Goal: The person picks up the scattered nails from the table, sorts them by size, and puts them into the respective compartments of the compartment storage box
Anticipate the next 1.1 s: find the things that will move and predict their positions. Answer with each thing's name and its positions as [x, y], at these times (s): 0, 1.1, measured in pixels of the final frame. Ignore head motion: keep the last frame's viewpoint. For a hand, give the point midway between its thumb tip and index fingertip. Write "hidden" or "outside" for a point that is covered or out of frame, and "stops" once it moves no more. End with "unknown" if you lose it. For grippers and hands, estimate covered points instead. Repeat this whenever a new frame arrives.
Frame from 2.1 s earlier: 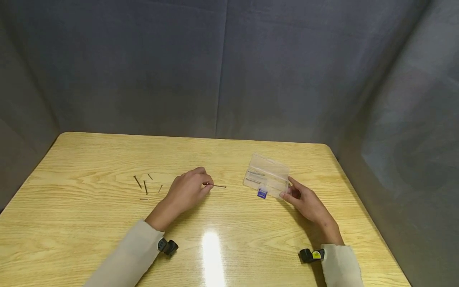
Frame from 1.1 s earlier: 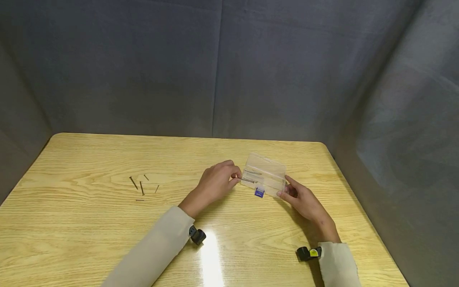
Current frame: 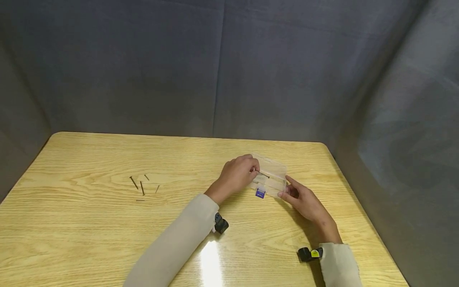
left hand: [257, 171] [239, 174]

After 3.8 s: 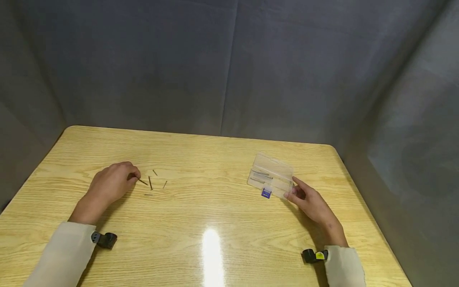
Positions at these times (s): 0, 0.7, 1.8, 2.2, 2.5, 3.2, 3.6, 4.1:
long dark nail: [141, 181] [141, 185] [150, 182] [169, 182] [182, 185] [206, 184] [220, 184] [234, 185]
left hand: [145, 177] [140, 185] [150, 183] [165, 183] [178, 184] [200, 186] [212, 187] [231, 183]

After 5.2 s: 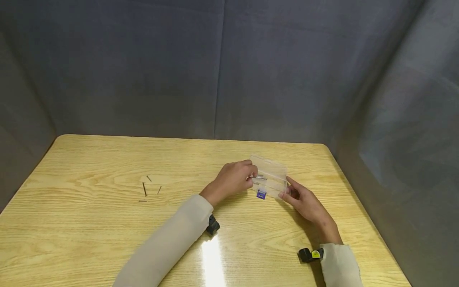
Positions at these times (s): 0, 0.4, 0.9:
left hand: [251, 176] [251, 177] [235, 183]

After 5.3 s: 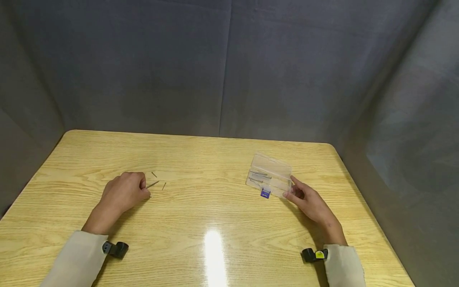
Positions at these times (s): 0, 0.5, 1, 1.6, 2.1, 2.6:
long dark nail: [153, 184] [161, 183] [179, 182] [203, 184] [225, 186] [239, 182]
left hand: [149, 188] [157, 184] [173, 184] [195, 184] [216, 185] [230, 182]

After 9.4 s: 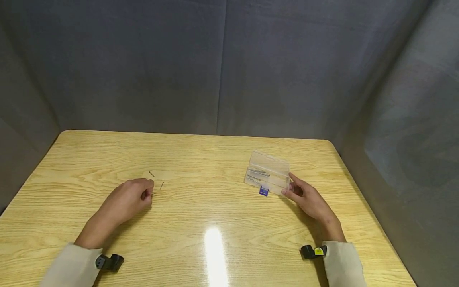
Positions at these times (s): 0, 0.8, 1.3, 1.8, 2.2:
small thin nail: [153, 193] [181, 193] [204, 190] [228, 188] [244, 185]
left hand: [154, 193] [185, 188] [207, 186] [229, 184] [244, 181]

